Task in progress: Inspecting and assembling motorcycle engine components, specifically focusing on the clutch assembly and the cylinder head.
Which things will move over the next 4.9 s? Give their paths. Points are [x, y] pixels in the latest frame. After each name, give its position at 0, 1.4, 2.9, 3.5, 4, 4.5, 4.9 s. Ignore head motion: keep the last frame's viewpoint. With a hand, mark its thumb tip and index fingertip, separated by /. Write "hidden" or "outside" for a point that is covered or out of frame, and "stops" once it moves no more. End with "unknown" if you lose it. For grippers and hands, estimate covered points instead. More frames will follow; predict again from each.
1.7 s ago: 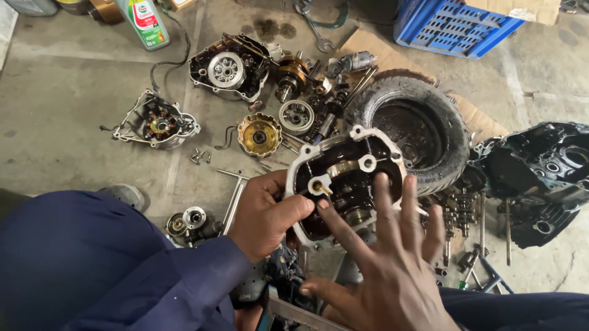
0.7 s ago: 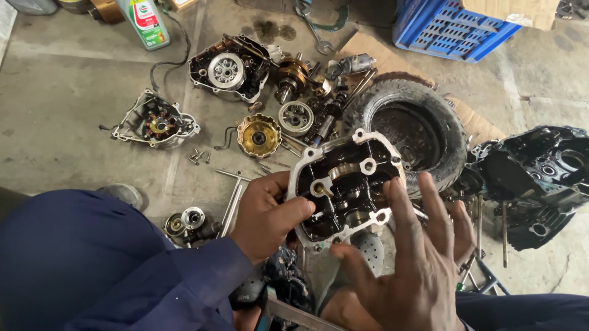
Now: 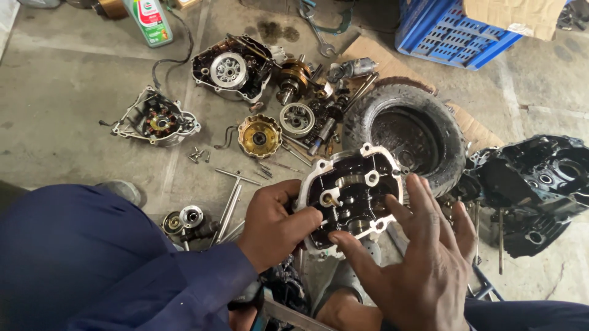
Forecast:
aluminium cylinder head with oily black interior: [351, 196] [344, 190] [348, 194] [335, 184] [338, 193] stops
left hand: [315, 214]/[327, 205] [309, 204]/[319, 199] [316, 214]/[323, 203] [305, 202]/[314, 195] [310, 210]/[320, 200] stops
right hand: [335, 241]/[415, 177] [348, 228]/[400, 181] [336, 222]/[385, 173] [328, 251]/[349, 187] [339, 228]/[392, 178] [334, 235]/[390, 178] [338, 242]/[362, 187]

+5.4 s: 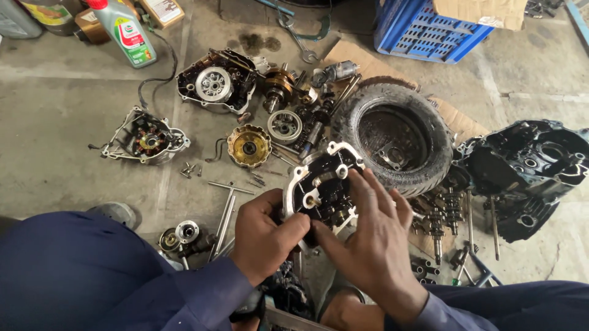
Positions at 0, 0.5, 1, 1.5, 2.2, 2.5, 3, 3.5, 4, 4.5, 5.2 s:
aluminium cylinder head with oily black interior: [327, 194] [326, 196] [324, 194] [323, 192] [323, 192] [324, 192] [324, 194] [329, 193] [339, 202] [334, 200] [340, 221]
left hand: [302, 217]/[308, 209] [301, 215]/[308, 210] [297, 211]/[305, 203] [295, 209]/[303, 202] [294, 209]/[304, 203] [294, 207]/[305, 204] [296, 210]/[306, 205] [297, 211]/[309, 201] [303, 216]/[313, 213] [305, 204]/[310, 215] [319, 224]/[315, 231]
right hand: [320, 225]/[360, 170] [320, 226]/[366, 169] [329, 244]/[374, 189] [335, 287]/[371, 196] [332, 264]/[350, 186] [323, 274]/[322, 214] [314, 296]/[314, 214] [326, 252]/[341, 207] [363, 222]/[355, 198] [358, 231]/[354, 221] [329, 265]/[326, 263]

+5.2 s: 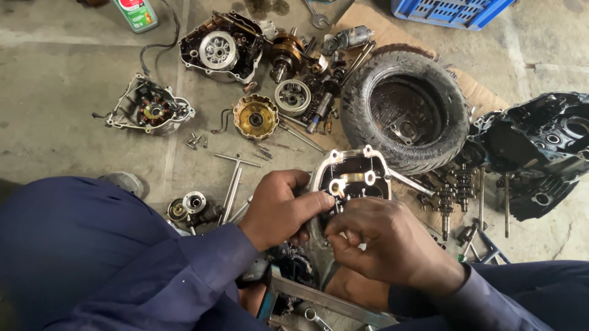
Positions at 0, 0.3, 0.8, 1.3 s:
aluminium cylinder head with oily black interior: [351, 195] [348, 190] [345, 185] [361, 187]
left hand: [328, 198]/[323, 205] [326, 195]/[322, 204] [320, 186]/[319, 195] [331, 188]/[332, 199]
right hand: [337, 240]/[335, 238] [345, 223]/[344, 222] [399, 183]/[403, 177] [430, 158]/[434, 152]

